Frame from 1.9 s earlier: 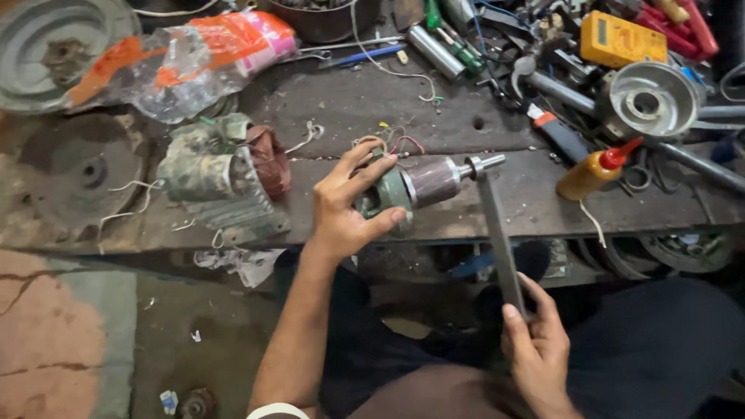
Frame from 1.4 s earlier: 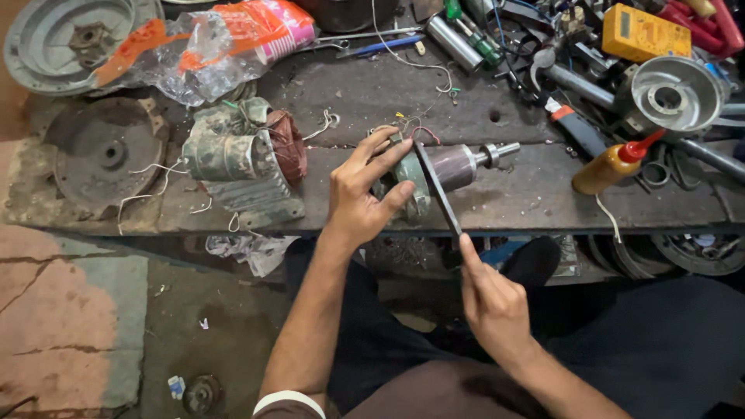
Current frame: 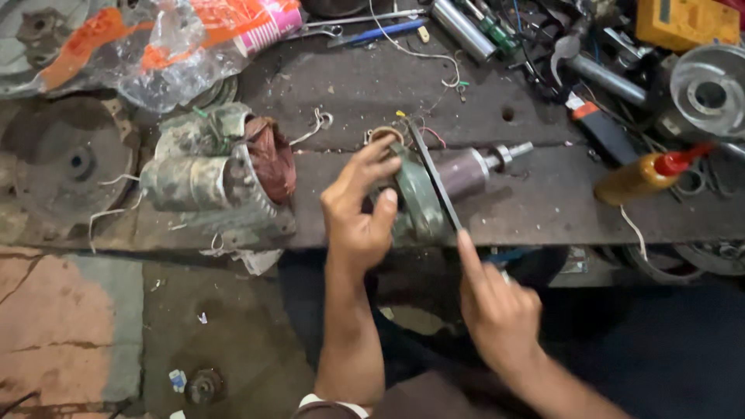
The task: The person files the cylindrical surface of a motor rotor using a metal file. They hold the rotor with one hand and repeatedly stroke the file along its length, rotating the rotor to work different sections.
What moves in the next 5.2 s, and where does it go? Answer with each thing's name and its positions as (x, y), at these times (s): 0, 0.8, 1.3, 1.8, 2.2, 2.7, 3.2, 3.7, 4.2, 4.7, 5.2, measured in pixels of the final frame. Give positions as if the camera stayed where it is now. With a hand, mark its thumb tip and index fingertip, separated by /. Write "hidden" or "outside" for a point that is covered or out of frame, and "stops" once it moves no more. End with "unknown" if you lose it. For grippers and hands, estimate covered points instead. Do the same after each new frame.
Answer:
motor rotor with green end housing: (441, 182) (433, 181) (423, 176) (426, 178) (445, 171) (467, 181) (473, 181) (477, 177) (468, 175) (465, 178) (456, 180)
flat metal file: (436, 180) (411, 179) (446, 222) (435, 220) (456, 214) (582, 163) (592, 157) (579, 157) (506, 215) (489, 202) (492, 204)
left hand: (391, 189)/(395, 160) (376, 190)/(369, 178) (370, 190)/(364, 185) (369, 196)/(364, 189) (387, 190)/(378, 174) (403, 200)/(391, 179) (408, 200)/(385, 169) (449, 187)/(451, 137) (426, 196)/(439, 143) (421, 196)/(437, 146) (420, 192)/(429, 141)
right hand: (473, 273)/(466, 234) (461, 272)/(449, 231) (486, 285)/(482, 261) (475, 272)/(469, 248) (488, 271)/(499, 241) (587, 233)/(608, 193) (591, 229)/(608, 191) (594, 233)/(612, 194) (518, 270)/(542, 222) (502, 265)/(521, 223) (504, 271)/(511, 236)

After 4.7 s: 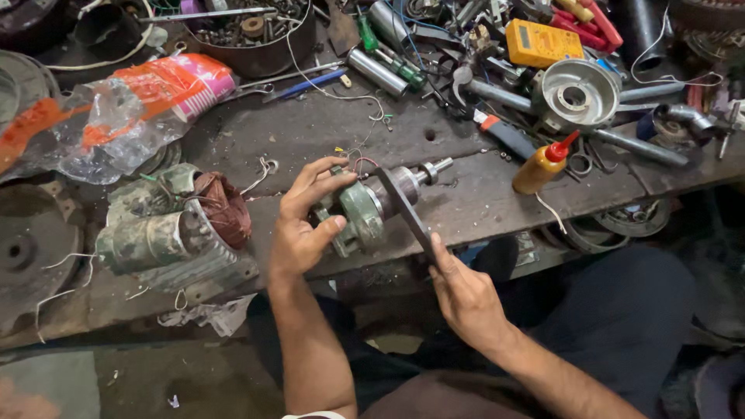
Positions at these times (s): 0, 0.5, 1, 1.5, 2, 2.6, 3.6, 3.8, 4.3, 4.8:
motor rotor with green end housing: (380, 200) (372, 203) (362, 188) (358, 194) (361, 197) (368, 197) (378, 198) (375, 196) (377, 198) (382, 198)
flat metal file: (409, 218) (412, 218) (369, 193) (359, 188) (361, 196) (393, 227) (389, 218) (366, 195) (368, 198) (372, 198)
left hand: (344, 222)/(350, 178) (343, 220)/(343, 174) (335, 219)/(326, 174) (321, 223)/(316, 177) (326, 227)/(321, 182) (339, 227)/(334, 181) (347, 225)/(340, 180) (346, 222)/(326, 182) (345, 221)/(336, 187) (351, 220)/(342, 185)
right hand: (433, 271)/(436, 230) (436, 275)/(431, 243) (407, 255)/(396, 224) (402, 256)/(388, 226) (407, 259)/(389, 229) (436, 284)/(417, 250) (438, 283)/(416, 240) (425, 264)/(398, 221) (426, 263)/(404, 225) (430, 267)/(406, 226)

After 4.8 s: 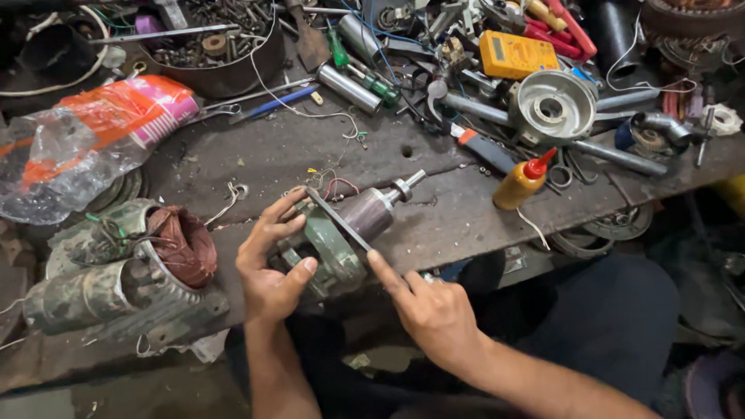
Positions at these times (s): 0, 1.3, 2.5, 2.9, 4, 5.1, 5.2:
motor rotor with green end housing: (349, 229) (337, 227) (354, 237) (355, 239) (350, 234) (330, 238) (330, 238)
flat metal file: (342, 223) (345, 224) (409, 181) (409, 181) (409, 181) (425, 208) (426, 204)
left hand: (317, 257)/(305, 218) (304, 262)/(291, 224) (317, 267)/(308, 228) (318, 269)/(309, 231) (322, 252)/(310, 201) (288, 249)/(290, 206) (287, 252)/(291, 208)
right hand: (409, 293)/(379, 254) (398, 284)/(380, 256) (444, 197)/(442, 198) (437, 198)/(427, 192) (425, 237)/(444, 181) (454, 246)/(446, 239) (457, 232)/(450, 241)

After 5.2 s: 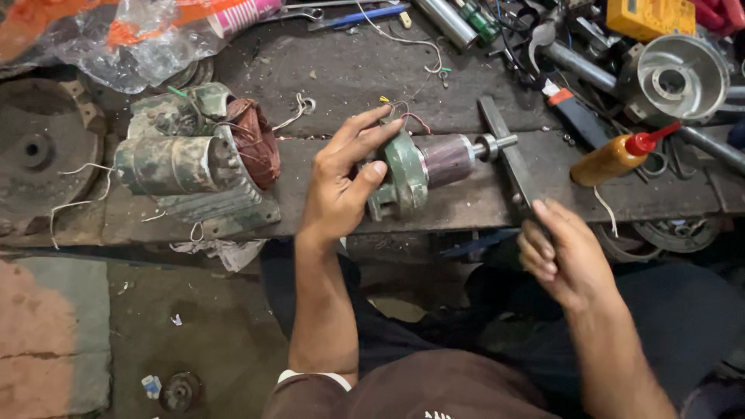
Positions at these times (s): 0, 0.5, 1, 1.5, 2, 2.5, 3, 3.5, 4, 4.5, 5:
motor rotor with green end housing: (426, 164) (427, 158) (424, 160) (433, 161) (444, 161) (439, 168) (444, 166) (439, 169) (433, 172) (437, 168) (433, 161)
flat metal file: (511, 165) (457, 179) (432, 183) (443, 201) (445, 199) (438, 227) (440, 214) (443, 206) (443, 209) (445, 196) (429, 168)
left hand: (383, 165)/(395, 125) (384, 164)/(387, 125) (376, 169)/(381, 127) (392, 169)/(392, 132) (404, 175)/(402, 135) (398, 179)/(390, 139) (400, 175)/(404, 136) (393, 180)/(397, 139) (392, 177)/(395, 138) (391, 176)/(395, 137) (386, 174)/(389, 132)
right hand: (540, 200)/(527, 209) (482, 252)/(494, 213) (474, 255)/(466, 224) (487, 274)/(476, 233) (487, 279)/(480, 237) (479, 292)/(472, 253) (482, 286)/(478, 247) (481, 281)/(471, 240) (484, 284)/(472, 242) (478, 264)/(468, 227) (466, 255)/(461, 216)

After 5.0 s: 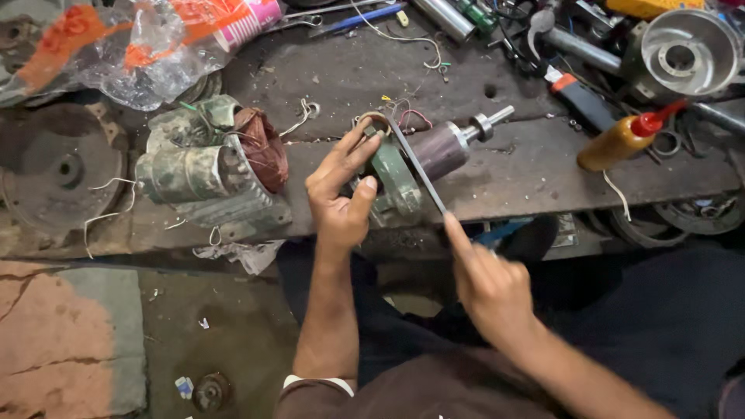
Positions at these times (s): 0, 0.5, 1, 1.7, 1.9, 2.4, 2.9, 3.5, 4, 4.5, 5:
flat metal file: (420, 170) (406, 151) (513, 185) (500, 202) (531, 188) (509, 173) (475, 166) (485, 187) (487, 178) (550, 47) (437, 181)
left hand: (373, 179)/(374, 137) (375, 178)/(375, 141) (367, 175)/(368, 136) (363, 173)/(367, 135) (368, 174)/(373, 135) (370, 172)/(371, 135) (364, 173)/(360, 123) (369, 181)/(374, 139) (381, 182)/(380, 142) (370, 189)/(369, 146) (377, 185)/(371, 145)
right hand: (462, 254)/(453, 215) (456, 244)/(444, 204) (573, 243)/(520, 209) (505, 259)/(518, 225) (522, 242)/(538, 213) (516, 231)/(529, 201) (493, 229)/(498, 199) (513, 254)/(520, 217) (513, 247)/(519, 221) (574, 143)/(544, 144) (479, 256)/(469, 209)

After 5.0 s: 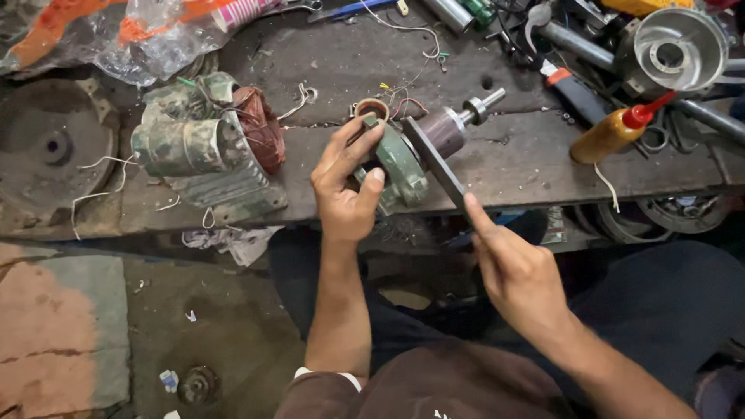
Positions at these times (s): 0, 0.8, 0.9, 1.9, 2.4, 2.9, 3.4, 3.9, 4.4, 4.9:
motor rotor with green end housing: (418, 148) (428, 150) (423, 148) (419, 149) (423, 147) (415, 150) (421, 151) (437, 144) (427, 144) (425, 151)
flat metal file: (440, 168) (427, 167) (424, 167) (409, 154) (413, 152) (432, 179) (420, 166) (446, 148) (428, 150) (429, 163)
left hand: (382, 168)/(377, 128) (393, 173)/(383, 132) (391, 175)/(380, 133) (386, 176)/(375, 139) (387, 181)/(378, 145) (382, 183)/(372, 142) (384, 183)/(376, 143) (398, 175)/(392, 136) (390, 180)/(384, 143) (386, 182)/(380, 144)
right hand: (479, 243)/(472, 195) (472, 228)/(460, 191) (477, 227)/(462, 193) (467, 220)/(451, 183) (473, 227)/(452, 182) (482, 236)/(470, 203) (479, 231)/(460, 195) (484, 217)/(475, 178) (480, 226)/(461, 180) (483, 241)/(459, 194)

